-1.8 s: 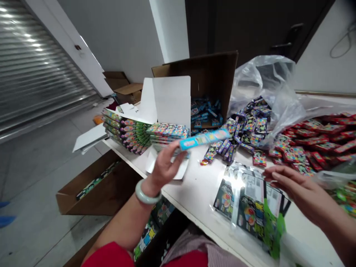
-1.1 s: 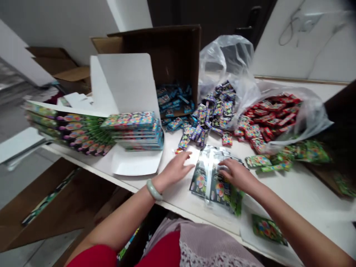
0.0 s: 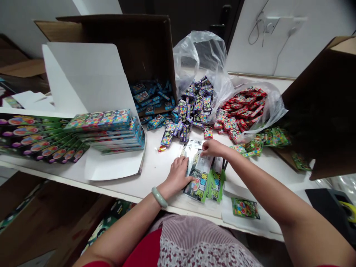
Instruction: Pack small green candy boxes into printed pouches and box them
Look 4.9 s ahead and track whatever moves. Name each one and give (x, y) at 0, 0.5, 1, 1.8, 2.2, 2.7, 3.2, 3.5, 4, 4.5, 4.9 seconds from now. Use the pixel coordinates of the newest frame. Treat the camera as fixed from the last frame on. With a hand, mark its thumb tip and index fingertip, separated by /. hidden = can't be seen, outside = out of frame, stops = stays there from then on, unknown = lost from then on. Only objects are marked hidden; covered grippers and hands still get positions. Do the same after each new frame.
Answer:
printed green and black candy pouch: (199, 177) (203, 157) (193, 159) (192, 174) (199, 186) (198, 199) (196, 197) (197, 199) (197, 198) (195, 191) (197, 191)
left hand: (195, 176)/(191, 161) (195, 159)/(196, 149) (189, 153)/(190, 150) (186, 156)/(185, 151) (192, 169)/(187, 150) (190, 162)/(189, 166) (195, 163)/(192, 159) (194, 162)/(191, 164) (194, 170)/(195, 167) (188, 160)/(187, 159) (189, 160)/(189, 159)
right hand: (200, 156)/(204, 154) (207, 154)/(203, 154) (196, 169)/(194, 158) (195, 186)/(199, 179) (210, 174)/(217, 157) (214, 168)/(216, 172) (208, 167)/(210, 164) (207, 164)/(209, 167) (211, 172)/(210, 172) (251, 191)/(248, 186) (256, 192)/(247, 184)

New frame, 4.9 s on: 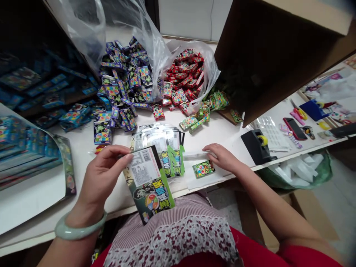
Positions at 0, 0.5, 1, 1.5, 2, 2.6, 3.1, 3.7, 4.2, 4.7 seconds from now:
printed green and black candy pouch: (149, 184) (148, 183) (149, 183) (139, 192) (139, 194) (129, 167) (140, 153) (140, 156) (143, 155) (135, 160)
small green candy box: hidden hidden hidden hidden hidden hidden (199, 130) (204, 135) (202, 135) (172, 151)
left hand: (130, 155)/(129, 153) (129, 154)/(128, 153) (135, 154)/(131, 153) (131, 159)/(132, 162) (137, 161)/(129, 160) (95, 144)/(96, 140) (124, 158)/(112, 154) (126, 156)/(121, 149) (148, 166)/(150, 143) (142, 173)/(136, 140)
right hand: (209, 156)/(201, 152) (202, 144)/(203, 145) (208, 131)/(211, 135) (128, 155)/(142, 153) (134, 154)/(141, 153) (188, 125)/(185, 124) (199, 128)/(199, 130) (205, 132)/(198, 131) (202, 142)/(203, 128) (181, 162)/(159, 145)

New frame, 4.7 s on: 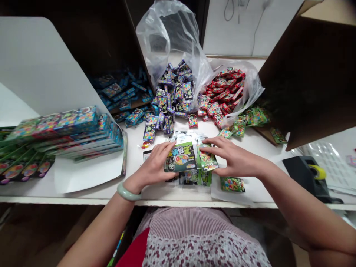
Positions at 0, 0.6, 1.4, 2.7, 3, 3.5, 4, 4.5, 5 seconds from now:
printed green and black candy pouch: (174, 158) (179, 162) (167, 159) (164, 161) (164, 165) (161, 162) (157, 160) (158, 158) (160, 161)
small red candy box: (192, 121) (192, 121) (193, 121) (193, 152) (195, 160) hidden hidden hidden hidden
small purple candy box: hidden hidden hidden (174, 120) (174, 120) (174, 120) (177, 119) (191, 142) (197, 142)
left hand: (177, 171)/(178, 142) (181, 181)/(183, 148) (171, 172)/(167, 144) (168, 176)/(165, 146) (169, 181)/(168, 150) (169, 176)/(163, 145) (164, 173)/(156, 144) (164, 172)/(156, 145) (166, 174)/(161, 146)
right hand: (214, 170)/(197, 150) (212, 166)/(196, 151) (193, 123)/(196, 118) (203, 163)/(187, 144) (205, 166)/(182, 155) (183, 161)/(173, 149) (175, 121)/(180, 119) (201, 141)/(193, 141) (198, 151)/(194, 133)

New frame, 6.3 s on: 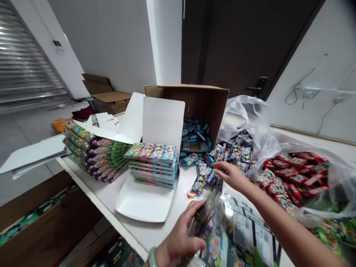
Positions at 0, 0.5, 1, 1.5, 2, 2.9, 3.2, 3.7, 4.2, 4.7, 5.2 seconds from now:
printed green and black candy pouch: (202, 219) (198, 212) (214, 211) (224, 230) (231, 243) outside outside outside outside outside outside
small blue candy box: hidden (196, 159) (253, 218) (247, 223) (274, 255) hidden hidden hidden hidden hidden hidden
left hand: (204, 254)/(206, 202) (197, 236)/(201, 197) (219, 234)/(212, 194) (223, 255)/(226, 212) outside/(237, 222) (241, 250)/(229, 210) (238, 265)/(233, 234) (244, 252)/(241, 250) (240, 261)/(241, 263) (232, 240)/(233, 237) (234, 235)/(232, 230)
right hand: (215, 170)/(212, 167) (194, 160)/(193, 158) (254, 225)/(251, 217) (263, 246)/(247, 209) outside/(255, 231) (272, 252)/(282, 233) (266, 264)/(263, 256) outside outside outside/(292, 266) outside

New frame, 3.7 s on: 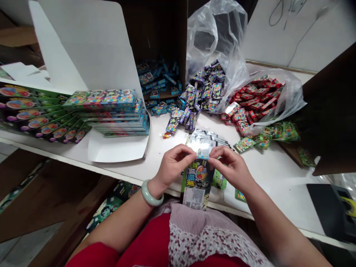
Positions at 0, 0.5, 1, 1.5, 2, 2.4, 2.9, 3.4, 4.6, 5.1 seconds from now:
printed green and black candy pouch: (197, 182) (195, 185) (198, 177) (199, 175) (199, 176) (201, 175) (200, 182) (199, 179) (96, 99) hidden
left hand: (196, 157)/(195, 157) (192, 162)/(193, 163) (191, 154)/(192, 152) (193, 152)/(192, 149) (192, 152)/(191, 149) (195, 152)/(195, 151) (200, 157)/(200, 156) (205, 159)/(200, 155) (91, 107)/(96, 91) (71, 89)/(82, 103)
right hand: (209, 161)/(212, 161) (208, 166)/(208, 164) (231, 168)/(230, 156) (261, 173)/(256, 164) (247, 165)/(245, 164) (258, 161)/(257, 164) (206, 153)/(208, 156) (202, 153)/(205, 154) (116, 92)/(125, 87) (119, 100)/(125, 107)

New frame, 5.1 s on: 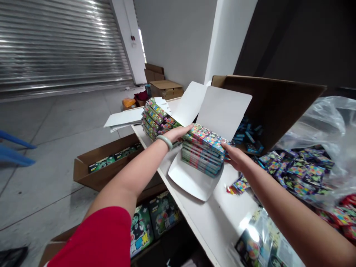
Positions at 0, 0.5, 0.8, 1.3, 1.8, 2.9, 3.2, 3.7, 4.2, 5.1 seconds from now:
stack of filled candy pouches: (204, 151) (200, 161) (194, 168) (197, 169) (198, 167) (199, 166) (198, 167) (199, 167) stops
left hand: (197, 126)/(193, 133) (179, 151)/(182, 145) (171, 173)/(174, 157) (174, 164)/(179, 155) (178, 169)/(176, 155) (175, 166)/(176, 157) (179, 163)/(178, 153) (193, 167)/(195, 157) stops
right hand: (220, 143)/(217, 147) (211, 171)/(222, 155) (203, 192)/(218, 173) (206, 192)/(214, 175) (205, 193)/(204, 180) (207, 197)/(200, 189) (204, 180)/(202, 169) (207, 162)/(205, 156) (196, 155)/(204, 151) (194, 152)/(199, 155)

